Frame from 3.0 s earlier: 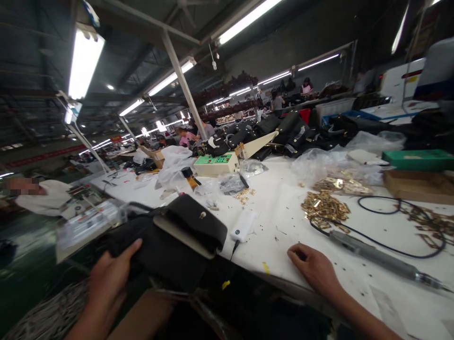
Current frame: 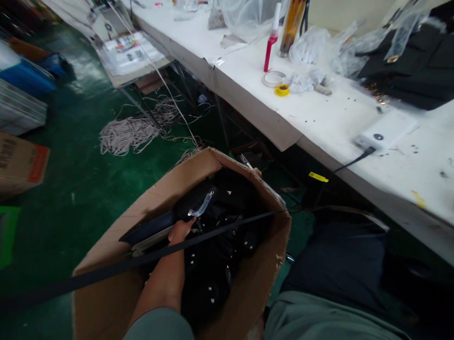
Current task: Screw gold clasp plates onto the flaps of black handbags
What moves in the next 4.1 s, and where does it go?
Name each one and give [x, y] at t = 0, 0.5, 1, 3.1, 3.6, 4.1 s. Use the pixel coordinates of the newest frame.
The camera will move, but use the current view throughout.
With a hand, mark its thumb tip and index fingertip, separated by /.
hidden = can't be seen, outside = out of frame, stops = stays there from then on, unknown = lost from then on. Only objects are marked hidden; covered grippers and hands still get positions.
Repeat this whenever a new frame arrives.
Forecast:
black handbag: [177, 222] [193, 219] [247, 87] outside stops
left hand: [191, 219]/[186, 222] [196, 215]/[196, 225] outside [212, 208]/[210, 203] unknown

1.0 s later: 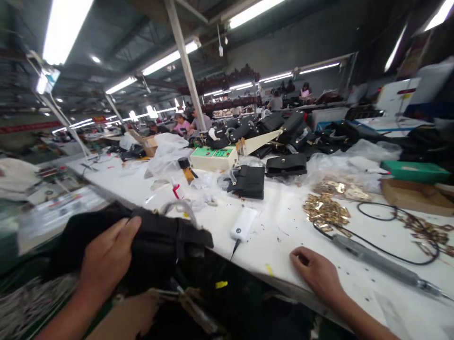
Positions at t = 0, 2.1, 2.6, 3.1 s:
black handbag: [142, 247] [238, 167] stops
left hand: [138, 224]/[144, 233] outside unknown

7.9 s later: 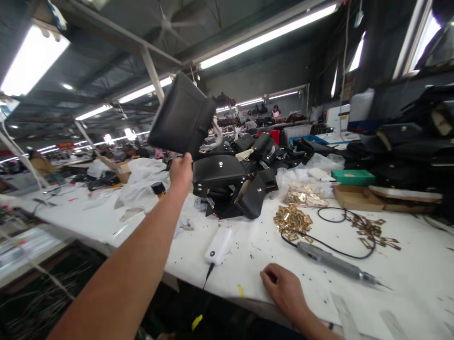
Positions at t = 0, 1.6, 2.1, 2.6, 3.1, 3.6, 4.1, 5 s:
black handbag: [182, 118] [322, 216] stops
right hand: [265, 274]/[266, 282] [262, 276]/[267, 282] [263, 276]/[264, 281] outside outside outside outside outside

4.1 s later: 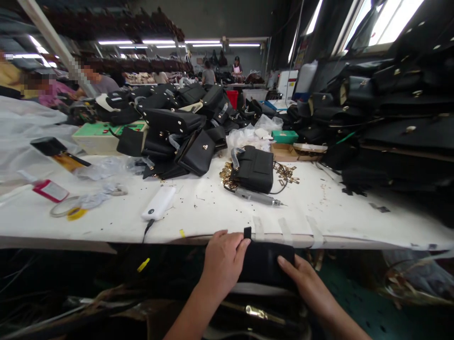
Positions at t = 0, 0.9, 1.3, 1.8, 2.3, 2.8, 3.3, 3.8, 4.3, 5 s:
black handbag: [259, 288] [269, 279] [252, 271] [243, 244] [245, 254] [247, 266] [266, 289] [257, 276] [251, 277] [250, 278]
gold clasp plate: hidden hidden hidden hidden hidden [237, 196] [264, 220] [256, 227] [247, 224] [246, 223]
left hand: [245, 239]/[243, 252] [259, 260]/[254, 271] [242, 238]/[236, 250] [235, 229]/[234, 236] [239, 235]/[241, 233] [241, 235]/[241, 238] [255, 232]/[253, 241] [250, 224]/[252, 228] [245, 223]/[246, 222] [244, 224]/[245, 219]
right hand: [279, 257]/[271, 251] [290, 234]/[283, 244] [281, 223]/[278, 222] [219, 171]/[220, 172] [214, 172]/[218, 170] [245, 203]/[245, 197] [272, 220]/[265, 216] [263, 231]/[251, 228] [248, 227]/[241, 216] [247, 227]/[241, 217]

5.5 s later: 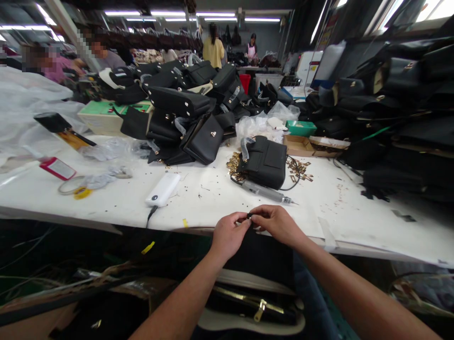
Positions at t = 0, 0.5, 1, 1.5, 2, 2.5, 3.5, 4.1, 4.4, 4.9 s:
black handbag: [254, 277] [255, 269] [252, 248] [252, 247] [263, 252] [262, 275] [255, 270] [254, 268] stops
gold clasp plate: [250, 217] [251, 214] [252, 218] [254, 222] [256, 226] [256, 231] [250, 217] stops
left hand: [250, 220]/[253, 217] [248, 216]/[253, 216] [249, 214]/[253, 220] [248, 215]/[250, 220] [247, 240]/[248, 231] [255, 245]/[252, 253] [246, 227]/[251, 225] stops
right hand: [253, 218]/[248, 216] [253, 217]/[245, 215] [255, 214]/[246, 217] [254, 215]/[246, 217] [255, 219]/[252, 225] [255, 230]/[253, 233] [251, 212]/[249, 212] [252, 210]/[250, 212] [251, 211]/[250, 210] [254, 220]/[250, 216]

